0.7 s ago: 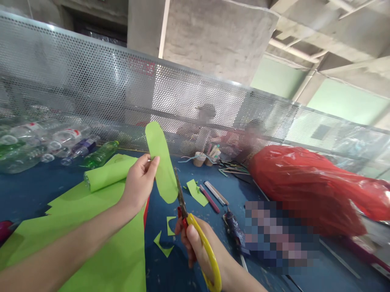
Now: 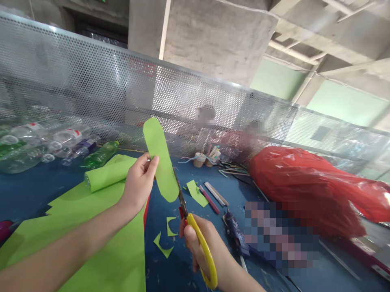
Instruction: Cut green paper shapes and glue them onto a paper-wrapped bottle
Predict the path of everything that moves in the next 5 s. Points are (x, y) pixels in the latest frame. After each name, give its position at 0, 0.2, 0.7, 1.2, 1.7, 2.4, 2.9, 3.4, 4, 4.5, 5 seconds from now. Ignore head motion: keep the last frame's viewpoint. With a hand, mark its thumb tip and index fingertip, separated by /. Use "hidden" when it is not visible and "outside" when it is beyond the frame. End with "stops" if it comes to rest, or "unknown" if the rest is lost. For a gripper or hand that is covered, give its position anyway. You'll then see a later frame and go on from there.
rounded green paper strip: (161, 160) (163, 164) (164, 164) (170, 170) (170, 170) (171, 171) (173, 173) (177, 178) (178, 181) (178, 181) (175, 184)
yellow and red scissors: (186, 214) (186, 214) (188, 214) (189, 211) (190, 212) stops
left hand: (161, 157)/(158, 168) (163, 158)/(159, 170) (163, 160)/(157, 172) (169, 165)/(164, 175) (170, 166)/(165, 177) (170, 165)/(166, 176) (173, 168)/(167, 179) (175, 174)/(169, 184) (177, 174)/(168, 186) (178, 173)/(173, 182) (169, 163)/(176, 172)
right hand: (182, 224)/(183, 237) (182, 229)/(181, 236) (184, 228)/(179, 235) (186, 224)/(180, 232) (188, 224)/(184, 234) (185, 222)/(186, 235) (188, 223)/(183, 233) (188, 221)/(188, 233) stops

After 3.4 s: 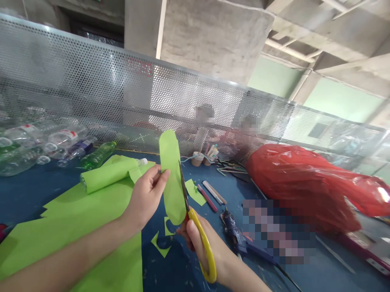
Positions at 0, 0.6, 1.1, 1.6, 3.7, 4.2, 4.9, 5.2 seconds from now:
rounded green paper strip: (172, 177) (173, 180) (173, 180) (171, 183) hidden (176, 199) (179, 205) (180, 204)
left hand: (170, 173)/(164, 183) (173, 173)/(164, 185) (173, 172)/(169, 182) (164, 162)/(171, 171) unknown
right hand: (184, 220)/(184, 232) (186, 220)/(184, 230) (185, 219)/(186, 231) (184, 218)/(186, 230) (184, 216)/(186, 231) (187, 215)/(185, 230) (188, 214)/(179, 221) (188, 213)/(178, 222)

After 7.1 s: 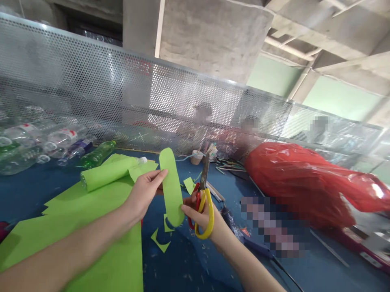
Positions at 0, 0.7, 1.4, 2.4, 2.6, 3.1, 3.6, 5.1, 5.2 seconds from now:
rounded green paper strip: (172, 187) (170, 205) (168, 184) (155, 162) (154, 160) (156, 161) (157, 162) stops
yellow and red scissors: (202, 190) (203, 189) (202, 191) (182, 212) (182, 212) (181, 213) (181, 212) stops
left hand: (171, 172)/(174, 174) (159, 178)/(161, 154) (172, 174)/(170, 172) (155, 157)/(155, 157) (154, 155)/(153, 154) (155, 156)/(154, 155) (156, 157)/(156, 155) (156, 155)/(156, 154) (159, 157)/(158, 154)
right hand: (181, 205)/(193, 203) (185, 202)/(192, 197) (203, 188)/(190, 201) (179, 220)/(175, 236) (180, 219)/(176, 238) (178, 223)/(176, 237) (178, 222)/(177, 236) (177, 218)/(184, 232) (180, 219)/(186, 237)

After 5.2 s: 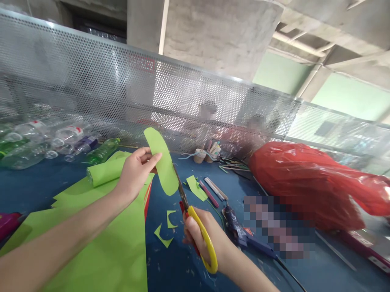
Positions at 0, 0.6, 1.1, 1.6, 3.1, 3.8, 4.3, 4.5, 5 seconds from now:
rounded green paper strip: (163, 161) (169, 166) (168, 166) (169, 166) (177, 176) (172, 179) (179, 188) stops
left hand: (164, 154)/(162, 152) (171, 162)/(170, 161) (171, 162)/(170, 160) (170, 159)/(170, 159) (177, 169)/(174, 173) (173, 166)/(173, 168) (179, 173)/(179, 182) (180, 175)/(176, 186) (179, 172)/(178, 183)
right hand: (184, 216)/(189, 233) (189, 214)/(188, 231) (188, 212)/(193, 229) (185, 210)/(190, 228) (188, 210)/(185, 222) (186, 212)/(187, 229) (188, 210)/(187, 222) stops

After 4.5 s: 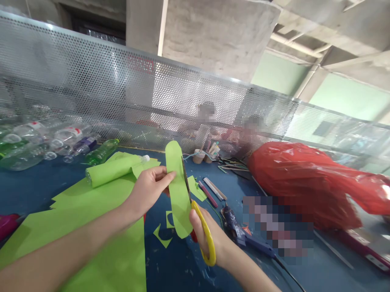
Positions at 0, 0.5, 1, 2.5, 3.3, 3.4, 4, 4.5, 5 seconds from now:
rounded green paper strip: (179, 189) (178, 189) (177, 191) (180, 203) (180, 203) (180, 203) (182, 211) (175, 201) (169, 192)
yellow and red scissors: (192, 203) (192, 203) (191, 203) (192, 203) (192, 202) (193, 202) (195, 201) (193, 197) (184, 204)
left hand: (179, 175)/(174, 186) (177, 172)/(176, 183) (177, 169)/(176, 180) (180, 176)/(180, 181) (180, 175)/(179, 180) (180, 174)/(179, 180) (183, 180)/(184, 184) (175, 180)/(174, 184) (170, 185)/(169, 179)
right hand: (186, 208)/(185, 221) (187, 208)/(186, 221) (186, 208)/(187, 224) (186, 208)/(183, 218) (186, 206)/(185, 220) (185, 207)/(185, 220) (188, 202)/(189, 218) (182, 199)/(190, 211) (187, 209)/(185, 199)

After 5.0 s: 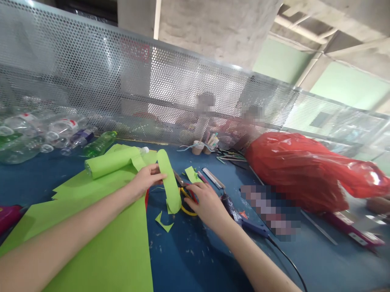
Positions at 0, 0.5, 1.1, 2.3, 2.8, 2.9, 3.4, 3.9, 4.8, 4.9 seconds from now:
rounded green paper strip: (169, 181) (180, 177) (175, 197) (187, 205) (188, 231) (187, 231) (179, 231) (181, 241) stops
yellow and red scissors: (185, 192) (182, 183) stops
pink pen: (204, 179) (204, 179) (204, 179) (204, 179) (204, 179) (204, 179) (204, 179) (202, 175) (182, 177) (188, 177)
left hand: (171, 175)/(169, 169) (180, 188)/(181, 181) (174, 182)/(173, 169) (191, 205)/(188, 202) (191, 257)/(190, 228) (193, 264)/(192, 230) (191, 266)/(185, 235) (192, 268)/(188, 244) (191, 267)/(186, 252) (191, 261)/(187, 249)
right hand: (188, 197)/(185, 188) (183, 191)/(185, 196) (191, 199)/(187, 200) (188, 186)/(190, 182) (185, 198)/(186, 201) (189, 197)/(188, 192) (193, 190)/(189, 183) (200, 177)/(201, 173) (181, 193)/(182, 189) (186, 187)/(188, 189)

